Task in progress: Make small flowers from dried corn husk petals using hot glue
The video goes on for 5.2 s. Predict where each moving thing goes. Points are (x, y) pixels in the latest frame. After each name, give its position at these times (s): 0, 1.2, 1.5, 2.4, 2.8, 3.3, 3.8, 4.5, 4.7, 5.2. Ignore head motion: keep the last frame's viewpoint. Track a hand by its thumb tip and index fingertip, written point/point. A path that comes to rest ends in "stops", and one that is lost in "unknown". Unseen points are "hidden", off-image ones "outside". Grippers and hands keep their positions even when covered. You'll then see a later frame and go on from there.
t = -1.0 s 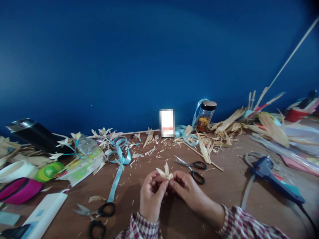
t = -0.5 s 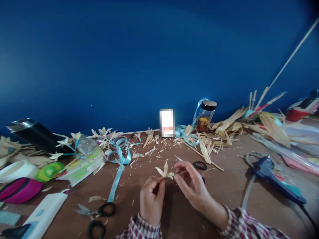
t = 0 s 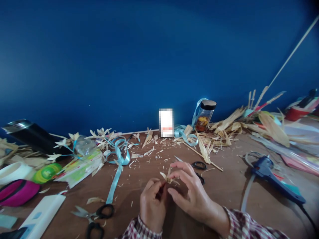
right hand: (174, 190)/(170, 180) (176, 185)/(170, 185) (174, 185)/(170, 186) (173, 182)/(172, 183) (174, 182)/(171, 183) (175, 183)/(169, 182) (174, 183)/(171, 182) (174, 185)/(173, 186) (174, 184)/(172, 185) (175, 181)/(173, 183)

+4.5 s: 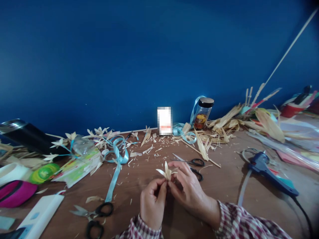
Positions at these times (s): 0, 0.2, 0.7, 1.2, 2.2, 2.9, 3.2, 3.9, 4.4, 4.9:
left hand: (166, 183)/(169, 181) (166, 183)/(169, 182) (168, 182)/(171, 180) (168, 181)/(170, 182) (169, 182)/(169, 186) (173, 185)/(173, 190) (174, 187)/(173, 190) (174, 186)/(174, 190) (171, 183)/(170, 186) (171, 181)/(169, 184)
right hand: (173, 182)/(172, 182) (173, 181)/(171, 182) (174, 178)/(172, 180) (173, 179)/(172, 181) (172, 175)/(173, 168) (174, 177)/(175, 178) (174, 176)/(175, 176) (175, 174)/(176, 176) (172, 179)/(175, 164) (171, 178)/(171, 172)

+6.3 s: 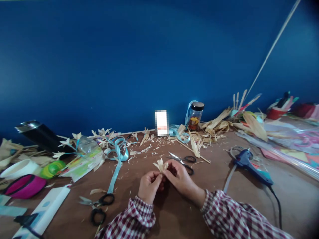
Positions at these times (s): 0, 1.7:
right hand: (164, 170)/(165, 170) (178, 132)/(177, 135)

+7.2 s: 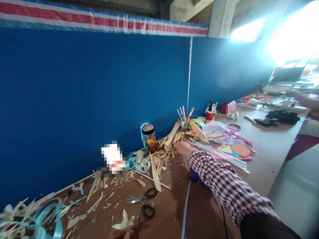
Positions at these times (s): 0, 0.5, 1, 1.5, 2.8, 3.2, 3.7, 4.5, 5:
small corn husk flower: hidden hidden (123, 224) (99, 220) (94, 227) (100, 222) (103, 221) (100, 223) (100, 223)
thin corn husk strip: hidden hidden (155, 157) (113, 210) hidden hidden hidden hidden hidden
right hand: (176, 150)/(175, 147) (175, 147)/(175, 144) (157, 160)/(155, 158) (111, 219)/(112, 220) (101, 234)/(98, 238) (105, 223)/(104, 225) (108, 221)/(108, 225) (106, 228)/(102, 232) (110, 223)/(106, 214)

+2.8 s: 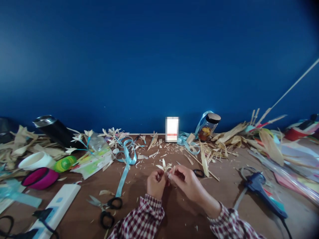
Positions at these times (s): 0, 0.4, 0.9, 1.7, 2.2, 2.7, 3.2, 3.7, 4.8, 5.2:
small corn husk flower: (164, 167) (166, 167) (167, 167) (167, 168) (168, 167) (172, 169) stops
left hand: (169, 172)/(166, 174) (171, 174)/(169, 173) (172, 174)/(172, 176) (171, 173)/(171, 177) (170, 172)/(171, 176) (173, 176)/(174, 181) stops
right hand: (173, 174)/(170, 176) (172, 170)/(169, 170) (173, 170)/(171, 172) (172, 173)/(170, 174) (178, 172)/(176, 165) (177, 167)/(176, 169) (177, 167)/(175, 169) (174, 170)/(174, 171) (174, 171)/(173, 172) (174, 174)/(173, 174)

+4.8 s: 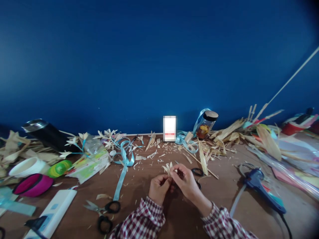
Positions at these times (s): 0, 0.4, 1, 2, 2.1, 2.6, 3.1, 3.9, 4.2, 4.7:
thin corn husk strip: hidden hidden hidden (179, 163) (177, 165) (176, 165) (179, 163) (184, 160) (183, 158) (181, 158)
left hand: (173, 177)/(173, 181) (172, 177)/(172, 179) (168, 175)/(170, 179) (167, 172)/(166, 174) stops
right hand: (172, 172)/(172, 173) (172, 174)/(171, 174) (177, 175)/(175, 170) (179, 165)/(179, 168) (176, 168)/(177, 168) (175, 170)/(175, 170) (175, 179)/(172, 171) (173, 172)/(175, 167) stops

